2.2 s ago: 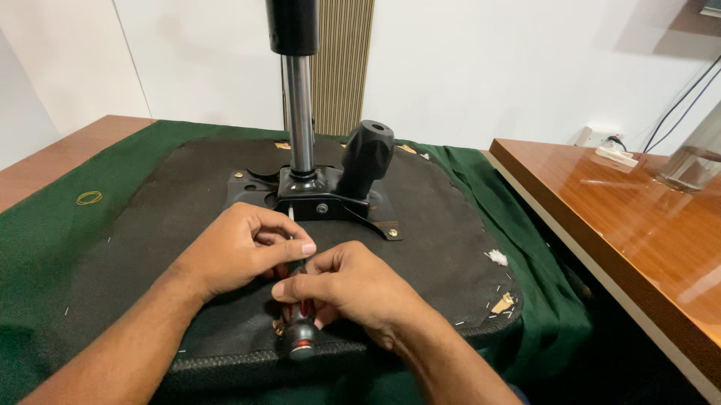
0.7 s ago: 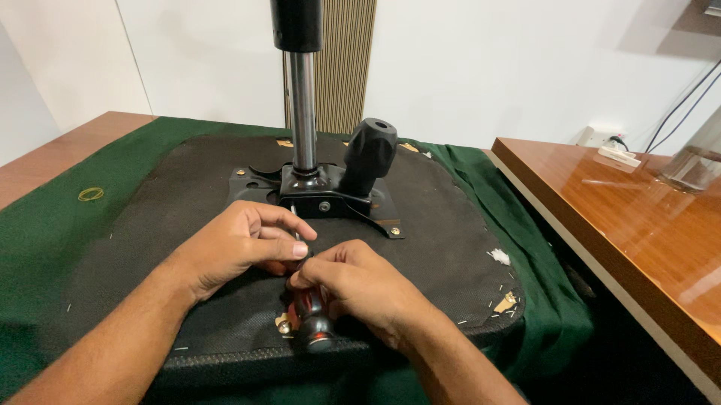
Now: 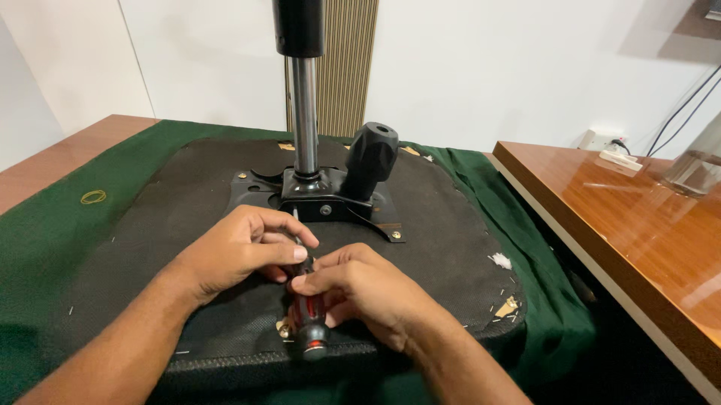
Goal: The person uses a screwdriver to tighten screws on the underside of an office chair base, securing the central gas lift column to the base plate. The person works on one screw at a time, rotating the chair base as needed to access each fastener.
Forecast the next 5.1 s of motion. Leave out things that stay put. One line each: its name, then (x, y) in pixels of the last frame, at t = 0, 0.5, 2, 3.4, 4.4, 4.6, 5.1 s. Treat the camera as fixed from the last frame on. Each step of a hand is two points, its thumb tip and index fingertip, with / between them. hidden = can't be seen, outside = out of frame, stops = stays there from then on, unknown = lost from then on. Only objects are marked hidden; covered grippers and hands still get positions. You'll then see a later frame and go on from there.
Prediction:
right hand: (293, 279)/(295, 298) (281, 291)/(293, 304) (283, 276)/(290, 299) (303, 265)/(298, 291) (280, 275)/(291, 300) (280, 281)/(291, 302) (291, 272)/(293, 297)

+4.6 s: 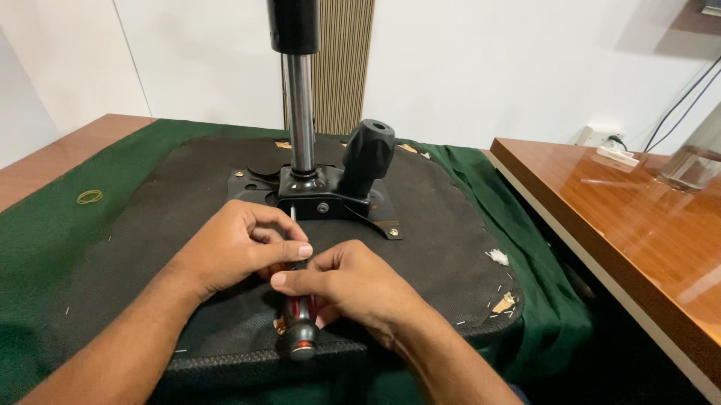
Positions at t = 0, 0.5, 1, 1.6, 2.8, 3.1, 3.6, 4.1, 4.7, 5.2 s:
right hand: (278, 279)/(289, 300) (289, 270)/(291, 295) (294, 270)/(292, 290) (287, 271)/(289, 293) (303, 265)/(294, 284) (286, 277)/(292, 297) (300, 265)/(293, 289) (293, 267)/(289, 287) (288, 268)/(290, 293) (305, 263)/(295, 283)

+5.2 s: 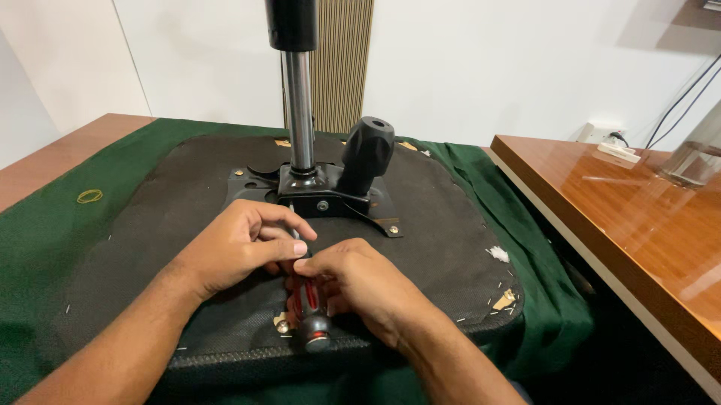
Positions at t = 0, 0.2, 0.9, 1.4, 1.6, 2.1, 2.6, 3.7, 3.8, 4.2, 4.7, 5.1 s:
right hand: (303, 262)/(293, 282) (284, 271)/(289, 293) (287, 263)/(291, 291) (302, 255)/(293, 283) (299, 256)/(292, 286) (303, 257)/(295, 287) (284, 271)/(294, 297) (302, 262)/(294, 284) (297, 261)/(293, 286) (292, 266)/(293, 291) (317, 247)/(292, 277) (282, 272)/(299, 306)

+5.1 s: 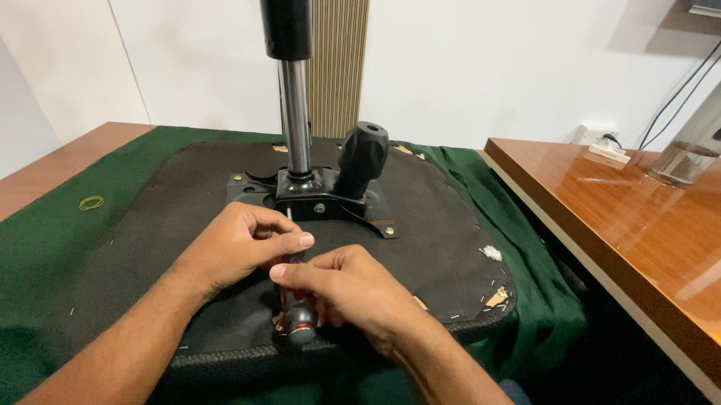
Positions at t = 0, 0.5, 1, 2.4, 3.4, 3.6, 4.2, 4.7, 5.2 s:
red and black screwdriver: (294, 288) (285, 290) (281, 296) (301, 286) (297, 286) (303, 286) (293, 292) (283, 290) (284, 296)
left hand: (307, 240)/(305, 247) (291, 248)/(301, 246) (304, 254)/(297, 252) (302, 248)/(313, 239) (305, 248)/(313, 248) (312, 252)/(312, 253) (310, 250)/(310, 260) (308, 245)/(307, 257) (309, 254)/(304, 261)
right hand: (278, 272)/(295, 305) (289, 278)/(289, 289) (243, 364)/(296, 285) (290, 310)/(283, 305) (285, 308)/(297, 293) (275, 334)/(306, 304) (266, 319)/(271, 325) (247, 335)/(262, 322) (247, 362)/(289, 315)

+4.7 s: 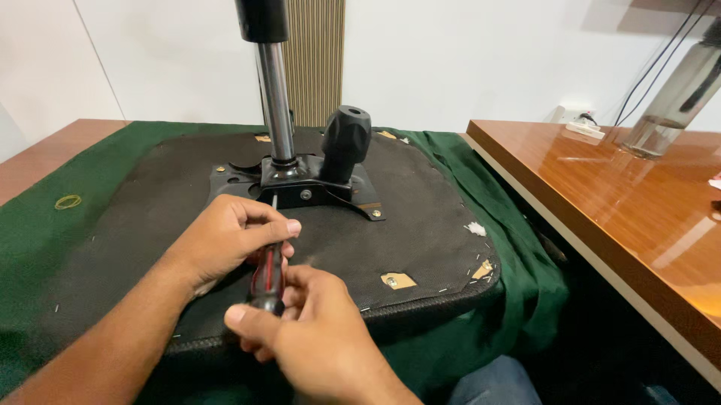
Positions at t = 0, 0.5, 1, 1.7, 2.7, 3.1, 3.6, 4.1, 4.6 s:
right hand: (233, 312)/(249, 301) (236, 339)/(276, 294) (248, 290)/(247, 296) (278, 274)/(257, 278) (247, 289)/(257, 293) (242, 316)/(268, 295) (239, 308)/(260, 284) (262, 276)/(274, 271) (263, 318)/(294, 280)

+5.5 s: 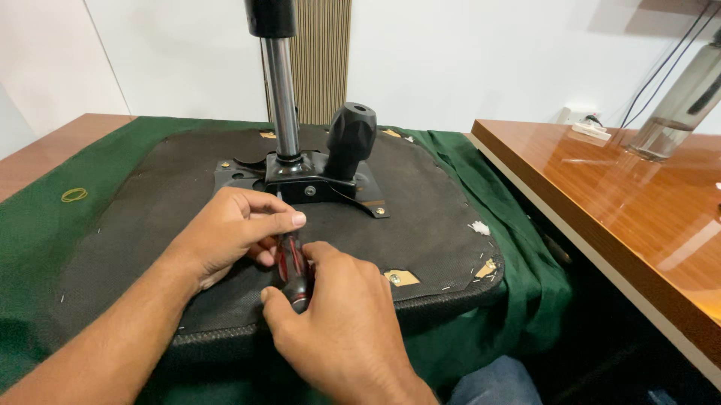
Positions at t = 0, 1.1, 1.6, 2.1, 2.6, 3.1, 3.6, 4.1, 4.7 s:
right hand: (268, 294)/(296, 280) (291, 265)/(276, 281) (276, 282)/(307, 291) (286, 261)/(270, 285) (284, 255)/(268, 280) (269, 277)/(281, 291) (305, 245)/(279, 262) (265, 277)/(291, 308) (266, 284)/(290, 303)

